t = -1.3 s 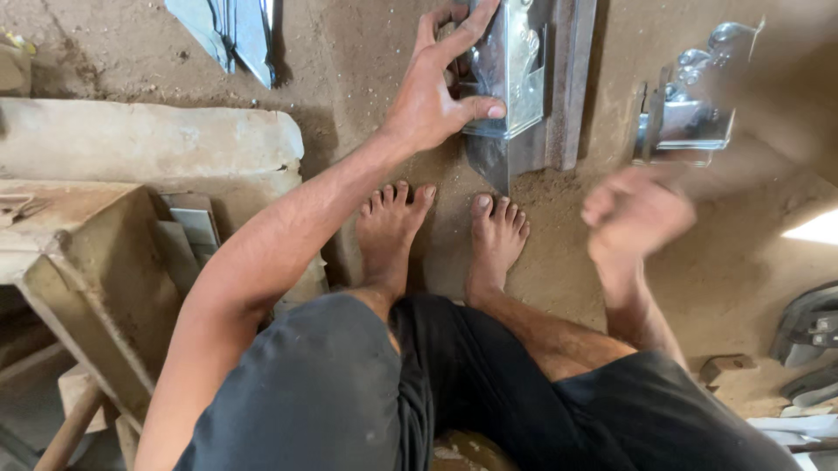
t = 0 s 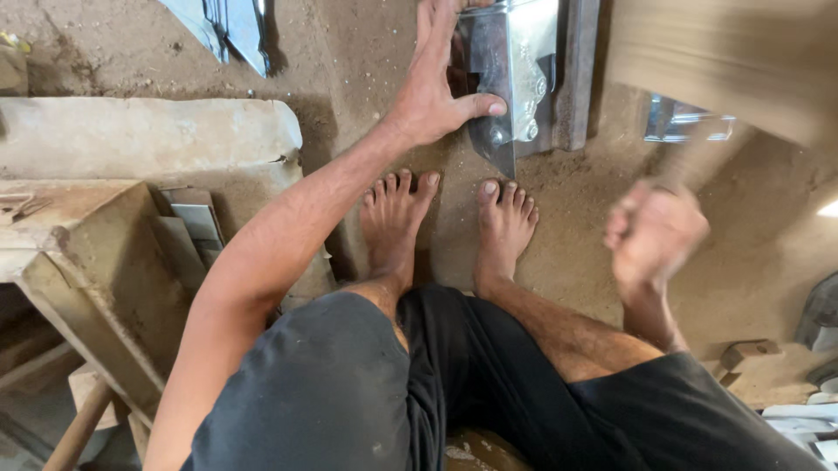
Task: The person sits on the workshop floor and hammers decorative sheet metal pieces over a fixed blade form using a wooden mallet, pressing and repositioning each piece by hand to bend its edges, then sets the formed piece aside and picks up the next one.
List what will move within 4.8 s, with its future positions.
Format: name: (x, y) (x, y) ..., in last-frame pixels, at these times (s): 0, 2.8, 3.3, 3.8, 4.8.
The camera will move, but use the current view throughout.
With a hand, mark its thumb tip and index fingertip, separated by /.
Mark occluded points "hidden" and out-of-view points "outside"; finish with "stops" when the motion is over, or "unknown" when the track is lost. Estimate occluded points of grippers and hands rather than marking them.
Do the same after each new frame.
wooden mallet: (727, 85) (607, 223) stops
right hand: (648, 196)/(627, 197) (552, 92)/(560, 68) (538, 95)/(551, 66) (560, 72)/(612, 1) (492, 16)/outside

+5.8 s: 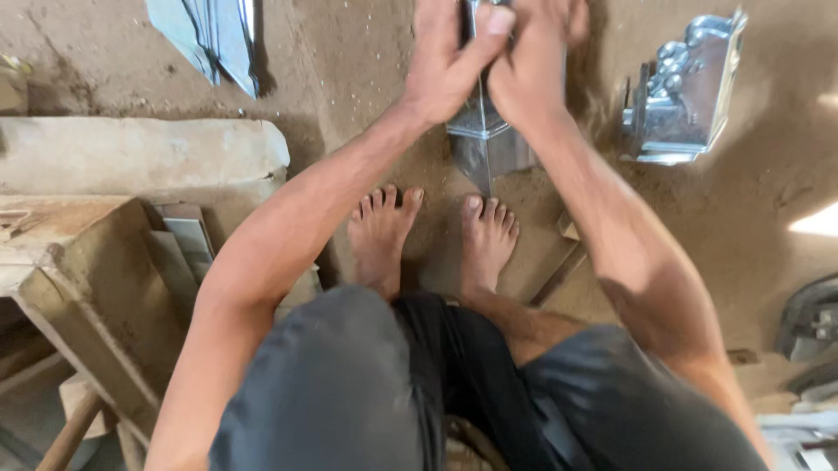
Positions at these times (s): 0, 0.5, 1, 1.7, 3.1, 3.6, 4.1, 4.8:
wooden mallet: (570, 242) (604, 233) (717, 152) (729, 97) (744, 139) (600, 126) (580, 225) (580, 225)
embossed sheet metal piece: (482, 79) (486, 78) (483, 88) (483, 77) (496, 93) (486, 94) outside outside
left hand: (493, 20)/outside (490, 101)/(465, 19) (488, 100)/(457, 41) (480, 107)/(455, 30) (489, 120)/(457, 27) (487, 115)/(459, 38) (388, 30)/(368, 63) outside
right hand: (493, 26)/(504, 1) (555, 263)/(583, 254) (617, 222)/(604, 216) (670, 189)/(640, 173) (649, 220)/(628, 215) (598, 234)/(594, 225) (602, 231)/(604, 202) unknown

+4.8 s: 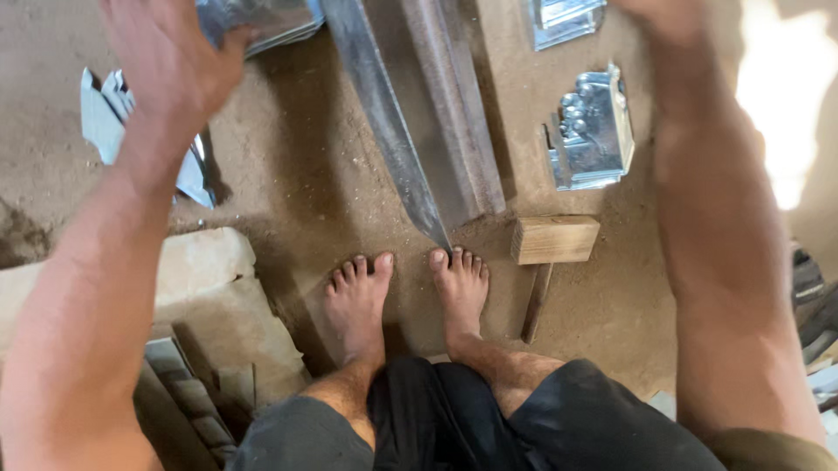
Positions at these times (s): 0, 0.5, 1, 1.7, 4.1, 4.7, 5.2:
wooden mallet: (551, 253) (551, 253) (551, 253) (551, 253) (551, 253) (601, 221) (605, 118)
embossed sheet metal piece: (259, 18) (353, 82) (429, 134) (420, 138) hidden (431, 144) (428, 143)

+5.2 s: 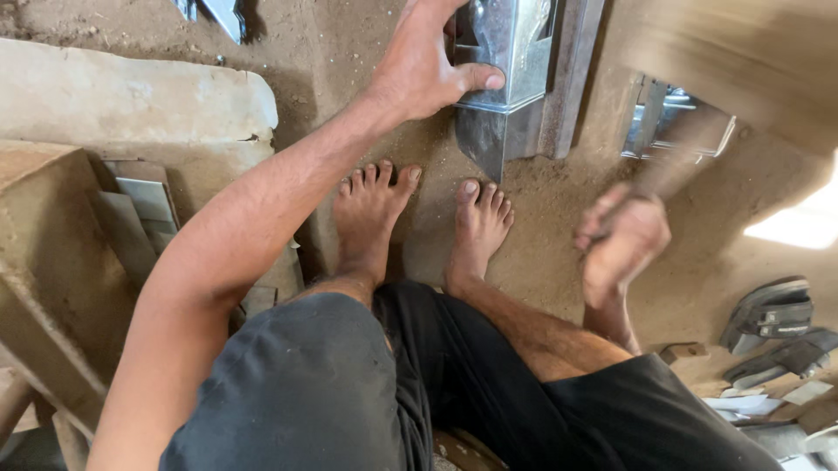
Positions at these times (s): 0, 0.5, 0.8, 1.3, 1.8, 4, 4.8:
wooden mallet: (740, 79) (643, 74) (671, 58) (781, 85) (724, 134) (570, 229) (570, 229)
embossed sheet metal piece: (507, 50) (506, 48) (504, 45) (511, 40) (523, 70) (501, 71) hidden
left hand: (501, 85)/outside (497, 86)/outside (496, 89)/outside (521, 65)/outside (500, 89)/(561, 49) (450, 118)/(430, 124) outside
right hand: (616, 209)/(587, 204) (619, 191)/(592, 212) (624, 193)/(600, 200) (655, 190)/(617, 192) (623, 231)/(591, 234) (530, 90)/(450, 58) (705, 135)/(824, 122)

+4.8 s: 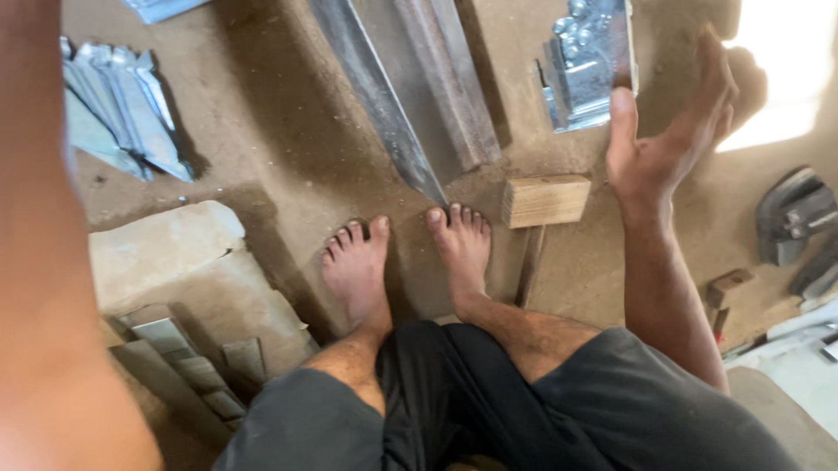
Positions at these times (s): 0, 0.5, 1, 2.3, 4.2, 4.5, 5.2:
wooden mallet: (543, 213) (543, 213) (543, 213) (543, 213) (543, 213) (543, 213) (594, 132)
right hand: (614, 86)/(704, 34) (575, 107)/(593, 73) (448, 113)/(452, 81) (386, 49)/(398, 13) (377, 47)/(379, 28) (526, 96)/(549, 61) (564, 231)/(578, 209)

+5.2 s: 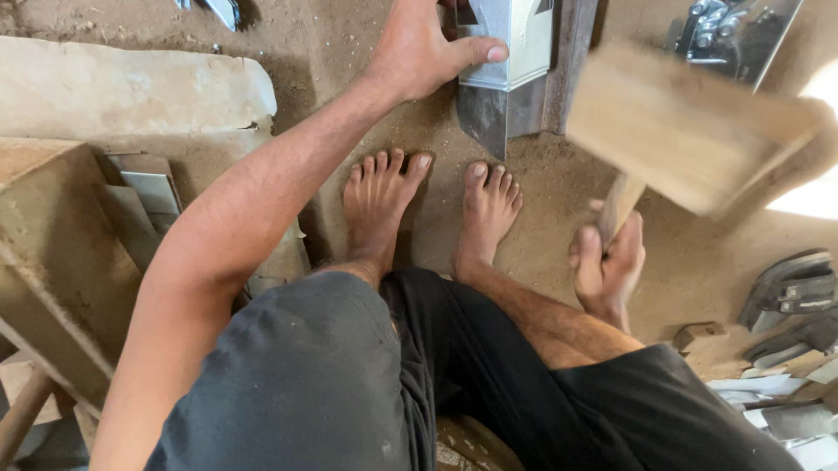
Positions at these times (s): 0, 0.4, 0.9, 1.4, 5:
wooden mallet: (674, 141) (717, 32) (676, 14) (776, 113) (585, 197)
embossed sheet metal piece: (507, 37) (503, 33) (502, 25) (566, 78) hidden
left hand: (501, 60)/outside (501, 63)/outside (499, 68)/outside (540, 97)/(600, 5) unknown
right hand: (594, 232)/(615, 215) (633, 163)/(601, 164) (653, 135)/(619, 141) (666, 214)/(628, 206) (596, 79)/(623, 17)

